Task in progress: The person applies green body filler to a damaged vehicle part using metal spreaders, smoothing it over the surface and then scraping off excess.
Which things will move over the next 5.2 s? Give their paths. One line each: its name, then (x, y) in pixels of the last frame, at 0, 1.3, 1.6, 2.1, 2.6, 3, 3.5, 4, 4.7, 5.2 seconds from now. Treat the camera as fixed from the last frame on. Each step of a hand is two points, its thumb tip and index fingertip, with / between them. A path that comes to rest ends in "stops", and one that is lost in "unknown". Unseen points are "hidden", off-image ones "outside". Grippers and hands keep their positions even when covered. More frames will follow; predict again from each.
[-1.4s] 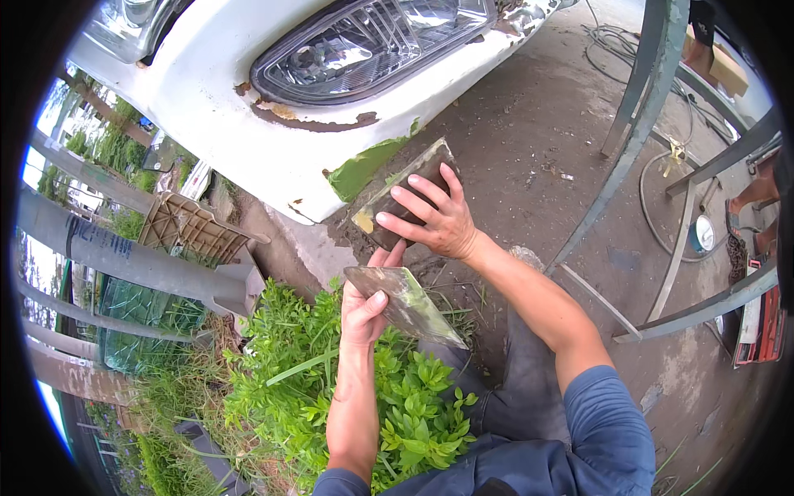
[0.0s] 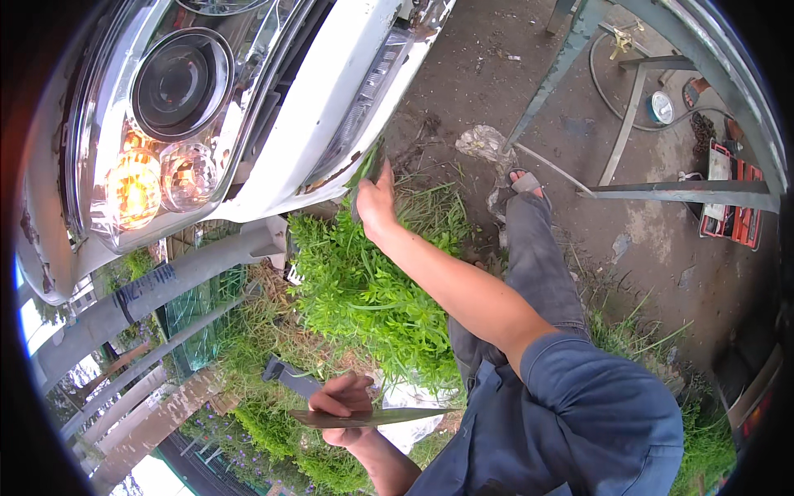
large rectangular metal spreader: (370, 417) (335, 463) (320, 468) (314, 468) (313, 469) (319, 471) (315, 473) (330, 415) (334, 308) (346, 299)
rounded metal spreader: (370, 176) (367, 172) (354, 181) (366, 166) (369, 191) (365, 170) (335, 194) (392, 178) (408, 165) (349, 183)
left hand: (336, 426)/(344, 412) (286, 471)/(297, 456) (272, 476)/(284, 460) (267, 476)/(281, 462) (260, 478)/(271, 462) (269, 479)/(279, 463) (273, 483)/(284, 469) (282, 415)/(291, 393) (316, 322)/(311, 304) (330, 317)/(322, 303)
right hand: (363, 179)/(383, 153) (353, 181)/(376, 155) (342, 199)/(366, 168) (351, 179)/(380, 154) (354, 217)/(375, 182) (354, 187)/(377, 156) (326, 220)/(350, 183) (389, 198)/(401, 169) (408, 185)/(406, 154) (365, 193)/(353, 176)

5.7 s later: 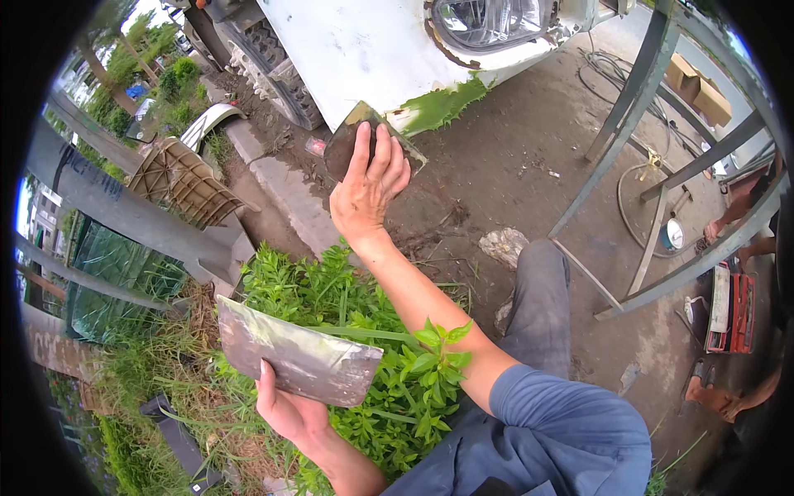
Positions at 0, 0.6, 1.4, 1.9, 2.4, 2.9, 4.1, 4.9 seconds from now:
large rectangular metal spreader: (298, 353) (347, 274) (370, 270) (354, 243) (425, 263) (403, 235) (369, 191) (312, 192)
rounded metal spreader: (370, 146) (437, 163) (432, 267) (476, 227) (463, 194) (429, 141) (408, 134) (356, 157)
left hand: (262, 364)/(259, 339) (317, 285)/(306, 269) (351, 269)/(338, 254) (355, 267)/(329, 252) (419, 279)/(415, 271) (360, 228)/(371, 194) (340, 174)/(351, 156) (293, 179)/(300, 166)
right hand: (360, 175)/(370, 126) (474, 166)/(461, 140) (455, 293)/(423, 260) (494, 210)/(479, 205) (475, 216)/(460, 199) (413, 178)/(390, 146) (398, 162)/(381, 132) (343, 177)/(330, 146)

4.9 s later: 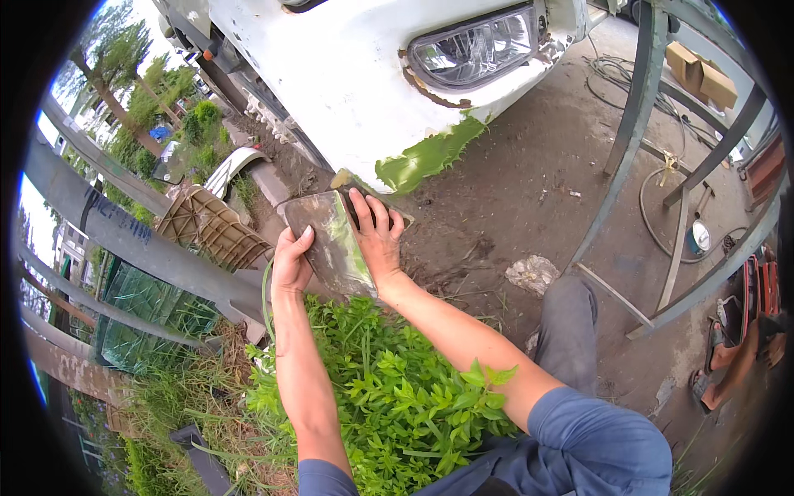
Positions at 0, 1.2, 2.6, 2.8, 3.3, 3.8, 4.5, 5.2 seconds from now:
large rectangular metal spreader: (330, 242) (476, 226) (452, 225) (436, 233) (475, 212) (445, 226) (370, 246) (331, 241)
rounded metal spreader: (370, 205) (468, 150) (448, 153) (438, 161) (471, 143) (445, 159) (387, 190) (358, 190)
left hand: (310, 231)/(316, 217) (462, 222)/(458, 175) (431, 221)/(433, 192) (418, 230)/(420, 198) (459, 209)/(461, 188) (429, 221)/(432, 201) (348, 240)/(352, 219) (311, 224)/(317, 208)
right hand: (360, 225)/(343, 196) (457, 185)/(463, 145) (435, 182)/(442, 146) (421, 191)/(431, 154) (450, 175)/(461, 139) (428, 187)/(438, 152) (370, 217)/(374, 184) (339, 218)/(343, 184)

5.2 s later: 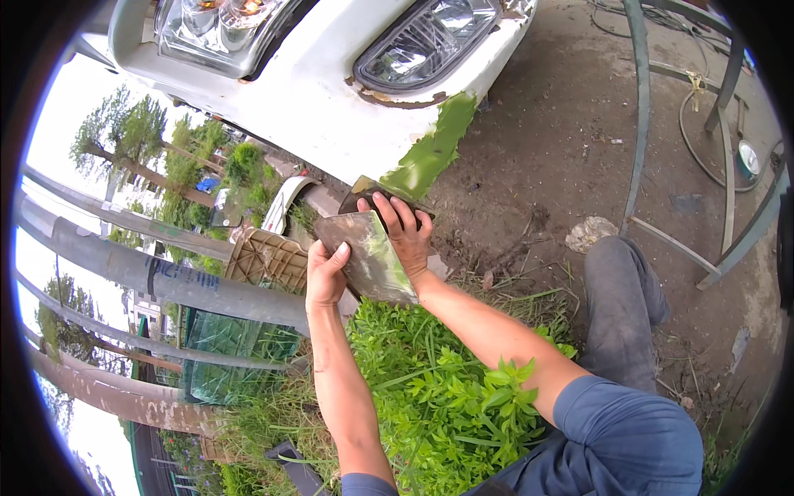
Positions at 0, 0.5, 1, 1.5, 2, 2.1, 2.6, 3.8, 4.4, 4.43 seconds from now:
large rectangular metal spreader: (368, 255) (371, 303) (414, 317) (440, 309) (405, 300) (392, 315) (393, 334) (393, 360) (388, 372) (387, 373)
rounded metal spreader: (382, 202) (370, 237) (452, 198) (456, 300) (510, 269) (527, 228) (495, 138) (442, 187) (417, 212) (416, 213)
left hand: (346, 245)/(349, 228) (346, 297)/(346, 277) (382, 328)/(378, 313) (430, 311)/(416, 298) (382, 316)/(369, 303) (369, 328)/(359, 314) (371, 349)/(372, 332) (372, 371)/(372, 352) (366, 383)/(366, 364) (366, 384)/(366, 365)
right hand: (373, 231)/(365, 202) (370, 264)/(359, 236) (481, 213)/(473, 190) (504, 301)/(459, 295) (530, 267)/(527, 263) (542, 220)/(537, 218) (498, 153)/(508, 135) (418, 203)/(444, 165) (393, 228)/(422, 190) (392, 229)/(421, 192)

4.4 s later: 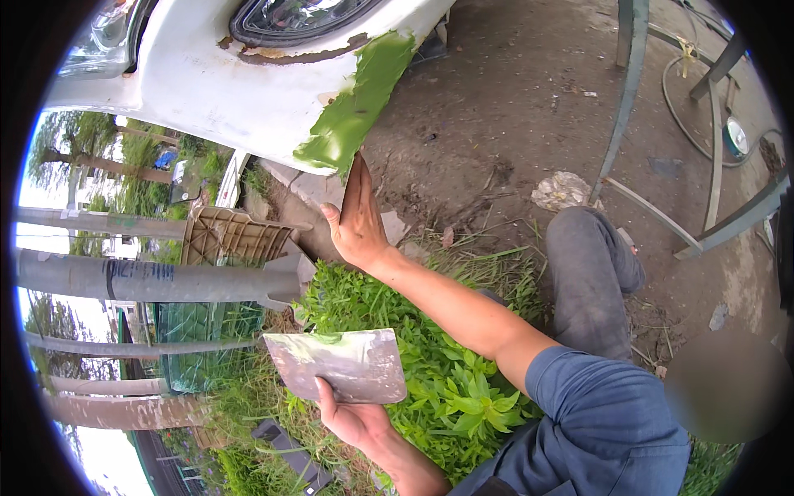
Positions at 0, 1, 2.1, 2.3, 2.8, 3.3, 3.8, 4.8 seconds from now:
large rectangular metal spreader: (336, 366) (340, 352) (336, 324) (335, 330) (329, 308) (338, 270) (392, 282) (305, 365)
rounded metal spreader: (350, 184) (362, 201) (352, 295) (361, 299) (441, 264) (501, 250) (484, 227) (380, 133)
left hand: (315, 382)/(314, 358) (319, 367)/(318, 345) (321, 326)/(305, 308) (328, 331)/(311, 310) (313, 314)/(295, 293) (324, 293)/(297, 274) (404, 289)/(361, 276) (315, 386)/(286, 383)
right hand: (322, 206)/(357, 157) (356, 223)/(371, 180) (385, 322)/(357, 284) (390, 336)/(369, 298) (457, 273)/(460, 272) (502, 250)/(493, 251) (496, 229)/(477, 213) (364, 155)/(392, 110)

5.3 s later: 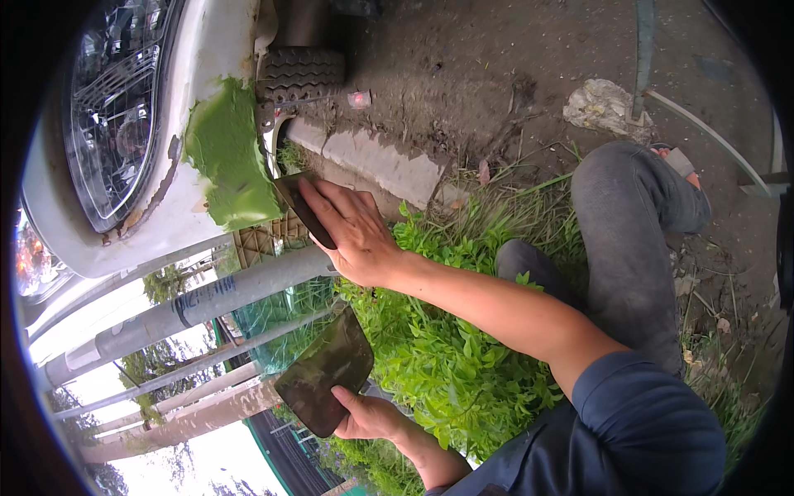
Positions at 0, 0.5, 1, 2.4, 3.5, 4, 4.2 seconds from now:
large rectangular metal spreader: (325, 371) (326, 374) (330, 376) (367, 316) (361, 355) (361, 363) (359, 365)
rounded metal spreader: (304, 208) (303, 130) (284, 142) (353, 297) (261, 125) (292, 190) (296, 203)
left hand: (334, 389)/(313, 385) (334, 394)/(319, 391) (338, 396)/(323, 395) (349, 335)/(335, 320) (353, 371)/(341, 358) (354, 379)/(342, 365) (352, 381)/(340, 367)
right hand: (322, 234)/(306, 180) (301, 164)/(297, 105) (277, 182)/(279, 111) (369, 312)/(350, 283) (291, 153)/(251, 112) (317, 209)/(276, 191) (317, 223)/(281, 203)

